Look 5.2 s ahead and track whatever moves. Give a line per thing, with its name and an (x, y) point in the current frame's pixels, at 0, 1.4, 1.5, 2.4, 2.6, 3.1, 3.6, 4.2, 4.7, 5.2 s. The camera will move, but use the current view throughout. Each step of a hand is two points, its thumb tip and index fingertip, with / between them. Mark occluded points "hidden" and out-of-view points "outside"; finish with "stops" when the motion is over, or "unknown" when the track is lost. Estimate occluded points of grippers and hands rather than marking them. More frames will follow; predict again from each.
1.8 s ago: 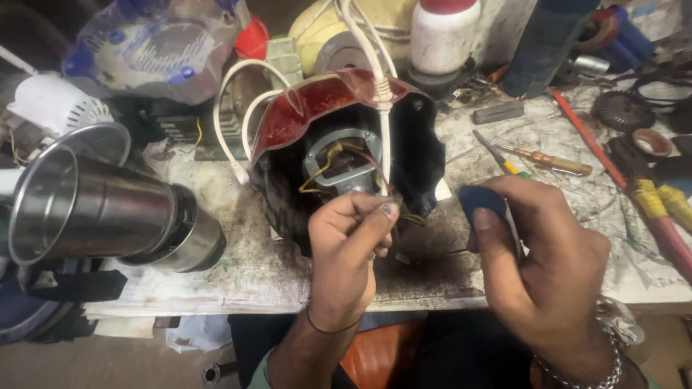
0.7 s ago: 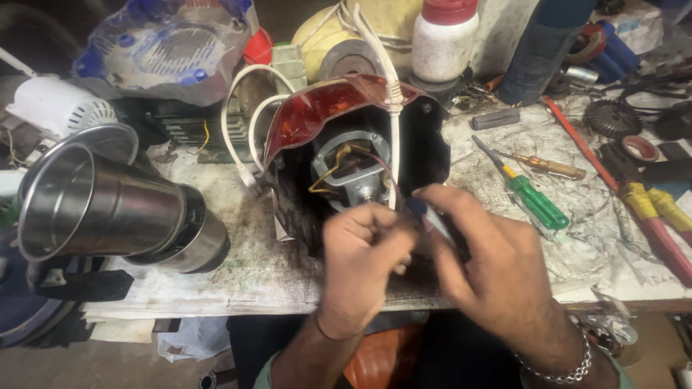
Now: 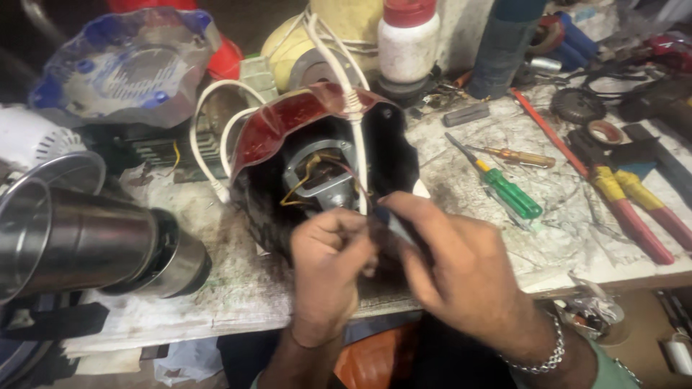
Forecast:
blue sandpaper piece: (390, 221) (379, 228) (381, 224) (397, 222) (397, 222) (409, 212) stops
thin wire with metal terminal: (370, 226) (355, 219) (368, 233) (382, 230) (380, 231) (399, 226) (400, 228) (400, 228) (400, 228) (390, 225)
left hand: (372, 232)/(373, 229) (357, 231)/(355, 229) (374, 243)/(369, 241) (387, 240)/(387, 241) (386, 239)/(388, 236) (404, 239)/(401, 241) (400, 238)/(399, 235) (404, 237)/(402, 241) (402, 237)/(400, 237) (395, 235)/(395, 234)
right hand: (404, 240)/(393, 199) (393, 244)/(384, 199) (393, 244)/(386, 197) (407, 236)/(396, 196) (410, 237)/(399, 196) (417, 227)/(406, 192) stops

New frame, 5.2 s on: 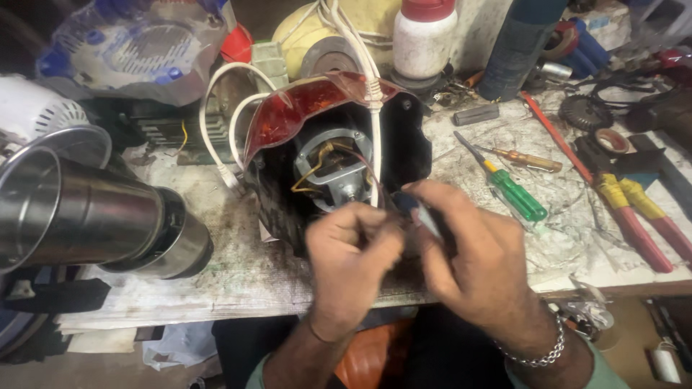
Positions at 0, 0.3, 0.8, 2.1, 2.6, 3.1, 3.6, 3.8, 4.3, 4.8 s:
blue sandpaper piece: (414, 209) (412, 210) (412, 207) (415, 206) (414, 208) (419, 206) (419, 207) (417, 207) (420, 200) (426, 201)
left hand: (398, 229)/(398, 229) (400, 228)/(398, 232) (403, 231)/(402, 229) (400, 225)/(400, 224) (401, 230)/(401, 232) (412, 237)/(410, 235) (411, 237)/(408, 239) (410, 232)/(404, 231) (391, 232)/(390, 233) (394, 221)/(393, 220)
right hand: (423, 224)/(416, 187) (420, 221)/(416, 187) (418, 222)/(413, 187) (423, 215)/(418, 183) (422, 216)/(418, 185) (424, 213)/(420, 184) (423, 215)/(420, 184) (421, 218)/(415, 186) (426, 211)/(421, 179) (435, 211)/(430, 176)

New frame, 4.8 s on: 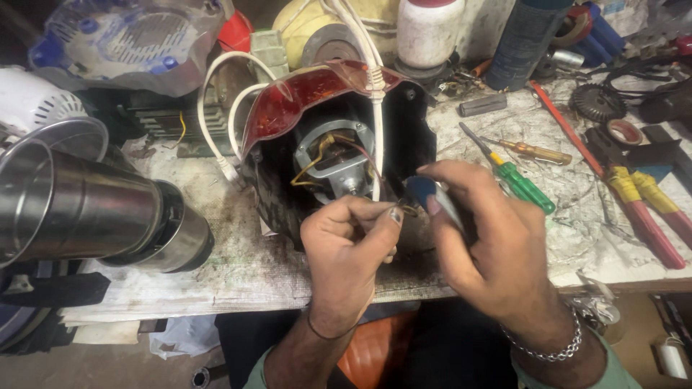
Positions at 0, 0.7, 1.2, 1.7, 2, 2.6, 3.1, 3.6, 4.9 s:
blue sandpaper piece: (429, 194) (409, 207) (404, 206) (403, 205) (392, 219) (400, 214) (397, 216) (394, 215) (396, 207)
thin wire with metal terminal: (401, 207) (392, 215) (390, 214) (388, 213) (373, 208) (381, 211) (378, 206) (375, 206) (370, 209)
left hand: (397, 215)/(395, 214) (398, 222)/(395, 223) (395, 226)/(394, 223) (395, 227)/(394, 223) (381, 214)/(379, 220) (386, 219)/(383, 219) (383, 215)/(381, 218) (382, 215)/(379, 219) (376, 215)/(373, 217)
right hand: (439, 205)/(434, 169) (421, 223)/(414, 182) (417, 226)/(408, 183) (411, 223)/(408, 182) (399, 231)/(398, 189) (401, 228)/(399, 187) (402, 228)/(399, 187) (403, 228)/(401, 186) (405, 225)/(402, 181)

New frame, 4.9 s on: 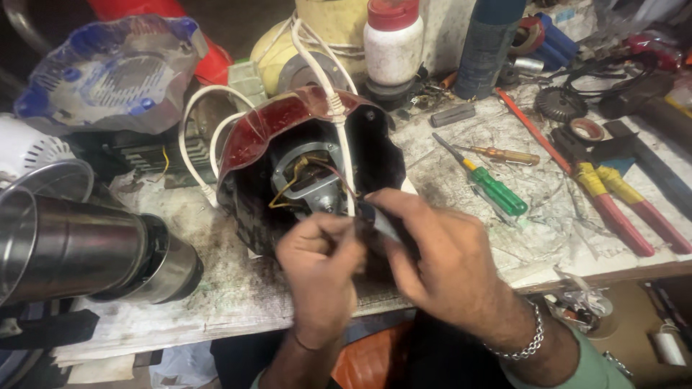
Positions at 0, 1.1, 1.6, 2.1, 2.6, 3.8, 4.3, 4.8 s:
blue sandpaper piece: (376, 219) (393, 215) (397, 211) (398, 210) (472, 178) (530, 176) (458, 199) (411, 217)
thin wire with metal terminal: (355, 224) (382, 226) (385, 225) (385, 224) (389, 216) (361, 205) (398, 223) (385, 235)
left hand: (361, 229)/(358, 231) (386, 236)/(378, 239) (386, 238)/(384, 237) (388, 235)/(387, 235) (390, 223)/(392, 222) (345, 209)/(365, 200) (399, 234)/(402, 227) (395, 237)/(392, 232)
right hand: (387, 236)/(379, 195) (399, 228)/(388, 193) (404, 223)/(394, 191) (404, 218)/(395, 190) (468, 186)/(471, 151) (515, 194)/(531, 151) (462, 216)/(471, 154) (427, 222)/(399, 184)

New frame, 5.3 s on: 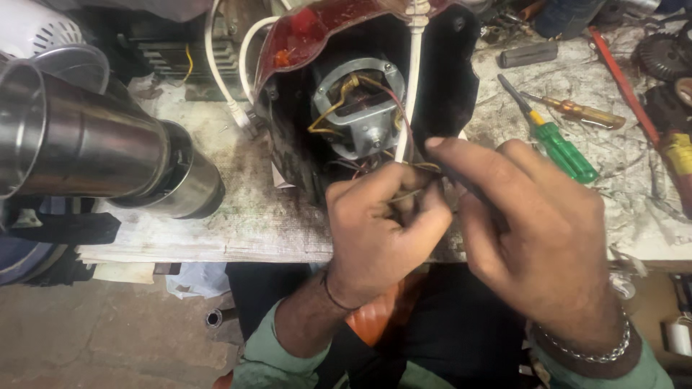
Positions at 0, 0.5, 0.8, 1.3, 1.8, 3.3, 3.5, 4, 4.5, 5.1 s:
blue sandpaper piece: (454, 178) (450, 171) (503, 150) (538, 148) (495, 163) (451, 170) (448, 172) (447, 169) (440, 167) (442, 160)
thin wire with metal terminal: (423, 188) (428, 189) (415, 178) (424, 176) (416, 187) (417, 191) (416, 191) (412, 192) (409, 192) (411, 186)
left hand: (438, 189)/(431, 195) (444, 188)/(436, 191) (424, 181)/(427, 174) (435, 178)/(433, 170) (428, 189)/(425, 187) (434, 189)/(432, 189) (433, 189)/(428, 191) (426, 188)/(426, 190) (425, 189)/(424, 189) (423, 184)/(423, 180)
right hand: (469, 184)/(447, 136) (463, 182)/(443, 133) (511, 177)/(513, 126) (547, 190)/(567, 111) (500, 173)/(498, 117) (462, 187)/(458, 138) (459, 188)/(456, 139) (459, 190)/(451, 139) (454, 189)/(446, 138) (454, 180)/(448, 131)

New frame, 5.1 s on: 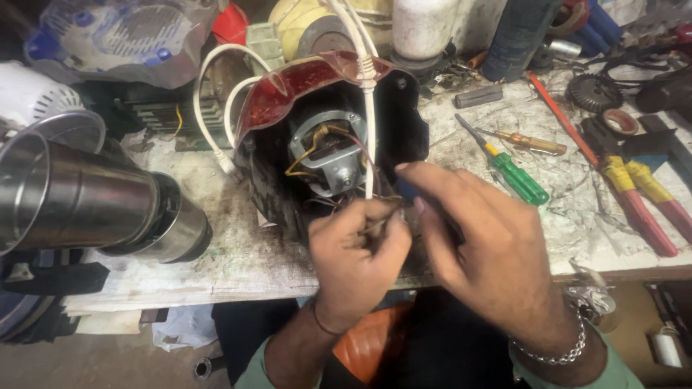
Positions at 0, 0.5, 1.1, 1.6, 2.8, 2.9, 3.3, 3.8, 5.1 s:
blue sandpaper piece: (411, 192) (408, 191) (408, 194) (410, 193) (412, 193) (415, 194) (426, 183) (421, 181) (419, 186)

